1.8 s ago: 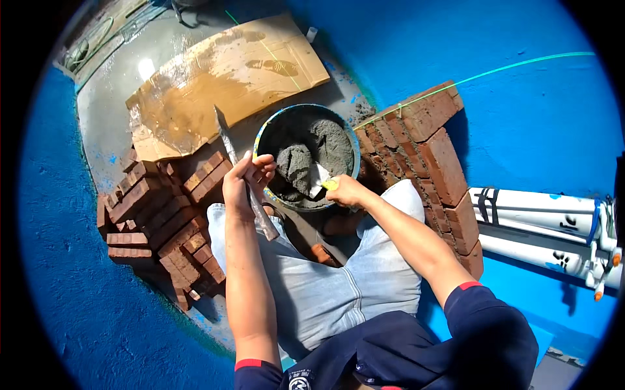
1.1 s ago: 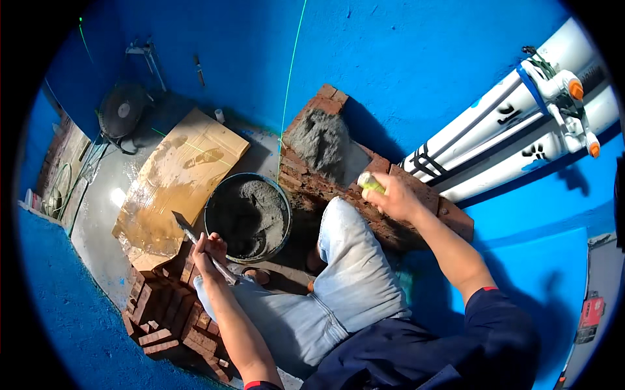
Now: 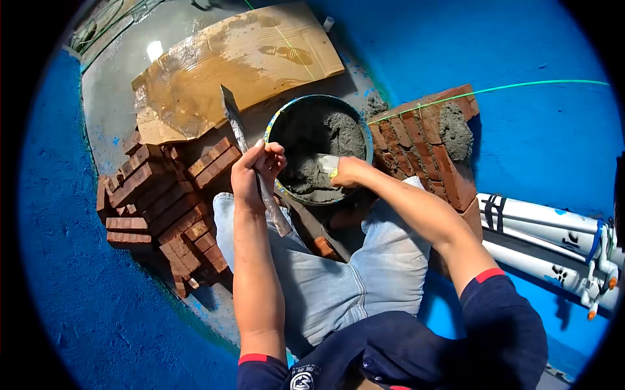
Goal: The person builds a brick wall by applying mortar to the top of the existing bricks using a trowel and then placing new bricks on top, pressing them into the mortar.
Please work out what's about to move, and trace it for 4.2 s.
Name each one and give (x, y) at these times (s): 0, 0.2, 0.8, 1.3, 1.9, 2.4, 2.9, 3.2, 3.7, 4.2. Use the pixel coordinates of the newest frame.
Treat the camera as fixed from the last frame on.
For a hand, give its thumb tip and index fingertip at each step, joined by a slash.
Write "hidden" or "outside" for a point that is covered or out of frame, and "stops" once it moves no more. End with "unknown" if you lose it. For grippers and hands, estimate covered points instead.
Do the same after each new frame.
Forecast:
yellow-handled trowel: (326, 165) (325, 174) (382, 183) (480, 219) (389, 151) (346, 169) (334, 177) (371, 176) (486, 260) (491, 267)
metal brick cleaver: (253, 162) (250, 164) (237, 160) (258, 160) (253, 164) (245, 156) (242, 166) (239, 174) (240, 158) (240, 157)
left hand: (256, 142)/(273, 147) (255, 143)/(269, 150) (238, 139)/(248, 146) (265, 142)/(274, 150) (254, 142)/(271, 146) (246, 133)/(261, 135) (245, 142)/(246, 165) (222, 143)/(233, 149) (241, 138)/(252, 146) (244, 136)/(255, 146)
right hand: (333, 183)/(343, 175) (334, 187)/(344, 182) (395, 213)/(397, 209) (467, 241)/(474, 238) (410, 189)/(414, 174) (373, 179)/(376, 174) (360, 188)/(361, 188) (381, 200)/(375, 193) (477, 283)/(477, 277) (473, 288)/(480, 287)

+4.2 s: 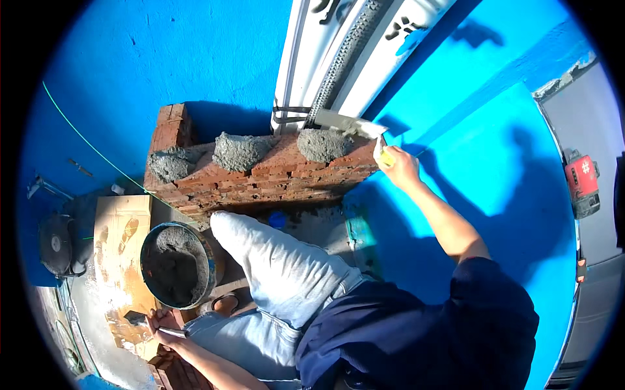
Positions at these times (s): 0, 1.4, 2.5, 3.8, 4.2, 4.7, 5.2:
yellow-handled trowel: (365, 129) (346, 165) (275, 169) (394, 162) (364, 129) (263, 140) (338, 134)
metal brick cleaver: (155, 326) (159, 318) (162, 316) (160, 314) stops
left hand: (145, 317)/(151, 314) (152, 310)/(157, 311) (156, 305)/(164, 315) (154, 305)/(160, 308) (155, 300)/(162, 308) stops
right hand: (379, 161)/(385, 151) (377, 165)/(368, 180) (302, 163)/(295, 176) (409, 163)/(412, 175) (389, 156)/(387, 143) (289, 171)/(282, 155) (371, 159)/(362, 148)

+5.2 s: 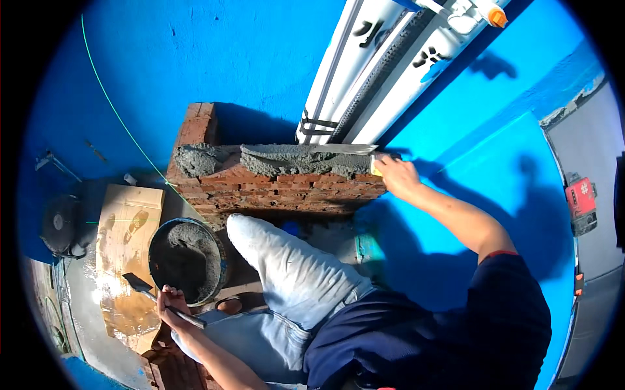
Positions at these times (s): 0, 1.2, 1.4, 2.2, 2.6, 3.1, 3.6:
yellow-handled trowel: (359, 150) (412, 172) (424, 166) (376, 197) (401, 178) (376, 159) (323, 174)
right hand: (388, 176)/(380, 166) (427, 179)/(430, 186) (431, 181)/(435, 188) (391, 221)/(387, 212) (416, 206)/(414, 205) (396, 155)/(396, 164) (347, 171)/(356, 180)

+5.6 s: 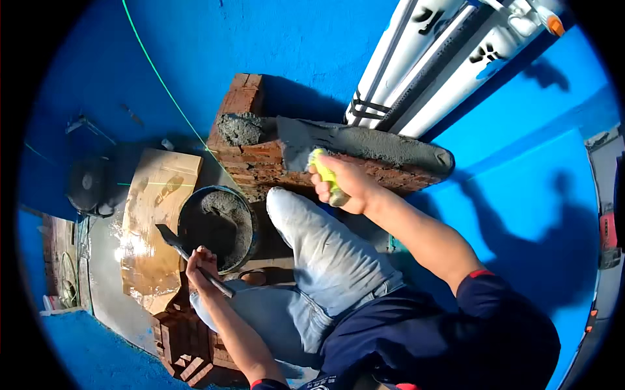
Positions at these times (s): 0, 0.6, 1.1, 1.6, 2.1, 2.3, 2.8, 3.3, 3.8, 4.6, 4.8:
yellow-handled trowel: (301, 153) (446, 171) (472, 167) (461, 199) (413, 194) (406, 185) (469, 178) (300, 133) (296, 133) (272, 112) (270, 113)
right hand: (327, 157)/(324, 172) (456, 186)/(456, 191) (467, 197)/(474, 190) (431, 226)/(439, 219) (382, 216)/(388, 209) (385, 219)/(390, 209) (440, 206)/(450, 204) (327, 129)/(326, 145) (311, 127)/(325, 137) (290, 142)/(300, 131) (294, 143)/(299, 127)

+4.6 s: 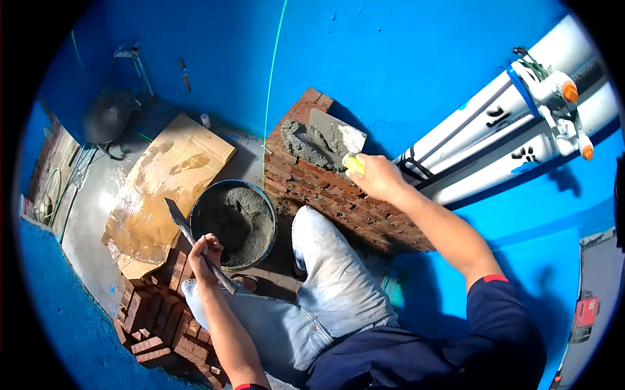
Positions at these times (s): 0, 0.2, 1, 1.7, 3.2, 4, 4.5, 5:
yellow-handled trowel: (345, 139) (343, 140) (338, 108) (337, 155) (254, 225) (296, 154) (325, 105) (343, 102)
metal brick cleaver: (198, 247) (202, 244) (204, 242) (207, 238) (185, 253) (186, 247) (187, 248) (191, 244)
left hand: (201, 237)/(202, 251) (204, 235)/(206, 248) (208, 235)/(216, 237) (208, 231)/(216, 236) (184, 241)/(190, 246) (188, 237)/(195, 239) (188, 238)/(193, 250) (192, 235)/(196, 247)
right hand: (352, 173)/(361, 167) (355, 176)/(363, 163) (368, 123)/(365, 113) (349, 150)/(356, 158) (265, 248)/(269, 237) (320, 172)/(319, 182) (342, 119)/(337, 130) (354, 132)/(359, 121)

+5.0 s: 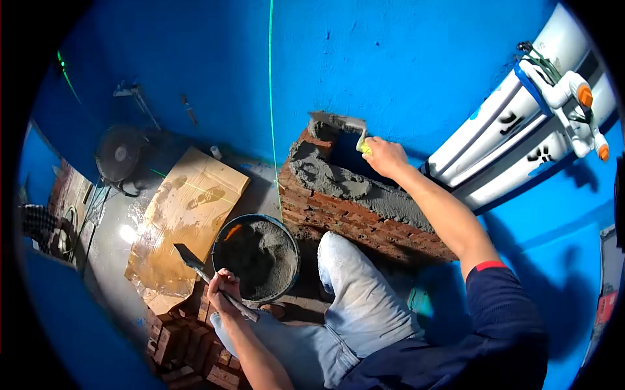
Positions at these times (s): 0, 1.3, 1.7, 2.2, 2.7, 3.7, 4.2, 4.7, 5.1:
yellow-handled trowel: (351, 126) (357, 111) (357, 116) (345, 145) (327, 146) (338, 164) (356, 124) (278, 242) (252, 264)
metal brick cleaver: (216, 284) (217, 283) (219, 281) (220, 282) (219, 283) (223, 281) (220, 280) (216, 291) (205, 301)
left hand: (216, 275)/(221, 286) (219, 275)/(224, 285) (222, 273)/(226, 283) (221, 273)/(225, 284) (219, 272)/(223, 285) (224, 271)/(228, 283) (223, 269)/(229, 274) (215, 279)/(221, 290) (202, 291)/(209, 295)
right hand: (365, 156)/(369, 143) (369, 140)/(374, 131) (371, 144)/(375, 133) (371, 178)/(371, 161) (358, 168)/(351, 155) (366, 173)/(374, 166) (373, 129)/(384, 139) (297, 252)/(304, 245) (260, 276)/(272, 270)

